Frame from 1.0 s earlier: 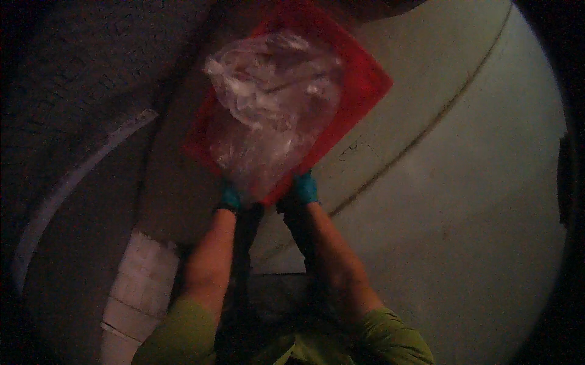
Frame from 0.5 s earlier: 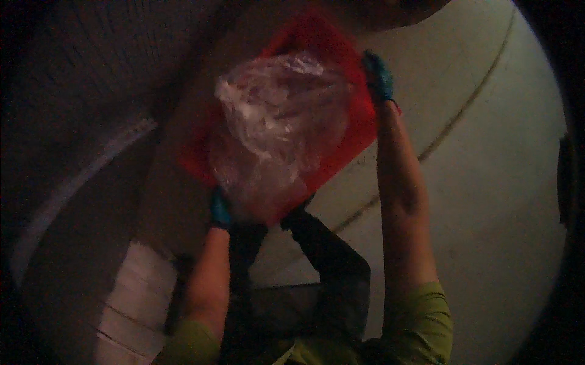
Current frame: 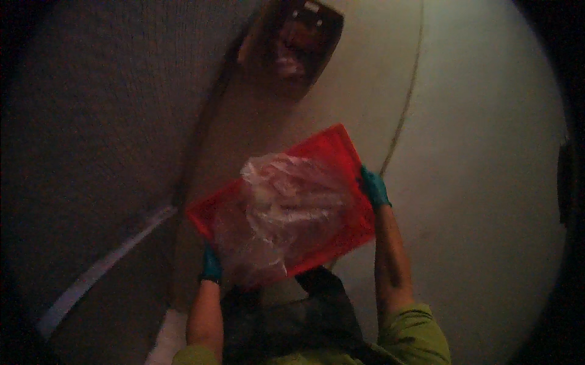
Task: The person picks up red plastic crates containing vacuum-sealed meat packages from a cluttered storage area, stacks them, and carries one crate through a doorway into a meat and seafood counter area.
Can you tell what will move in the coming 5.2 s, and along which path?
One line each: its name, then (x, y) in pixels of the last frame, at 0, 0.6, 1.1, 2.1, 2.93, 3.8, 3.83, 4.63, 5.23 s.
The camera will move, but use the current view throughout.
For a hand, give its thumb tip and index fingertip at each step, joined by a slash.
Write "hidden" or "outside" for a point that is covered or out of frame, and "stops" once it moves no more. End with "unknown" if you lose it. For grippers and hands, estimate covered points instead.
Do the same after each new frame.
red plastic crate with bagged meat: (288, 210) (273, 167) (363, 103) (268, 264) outside hidden hidden hidden hidden
left hand: (208, 239)/(222, 234) (134, 140)/(148, 150) (195, 26)/(205, 42) (110, 180)/(126, 182) unknown
right hand: (362, 167)/(363, 176) (404, 184)/(391, 190) (466, 175)/(453, 174) (396, 295)/(381, 289) outside unknown

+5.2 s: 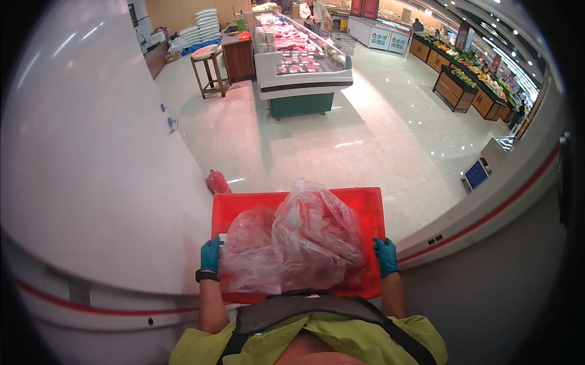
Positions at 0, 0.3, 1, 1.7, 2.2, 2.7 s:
red plastic crate with bagged meat: (298, 245) (291, 245) (292, 238) (284, 241) (251, 226) (269, 247)
left hand: (217, 237)/(222, 244) (211, 238)/(215, 245) (222, 250)/(225, 254) (234, 281)/(237, 282) (216, 261)/(218, 262) (243, 282)/(244, 283)
right hand: (376, 239)/(376, 240) (365, 235)/(365, 238) (361, 207)/(360, 210) (323, 199)/(322, 200) (278, 191)/(278, 193) (290, 211)/(289, 212)

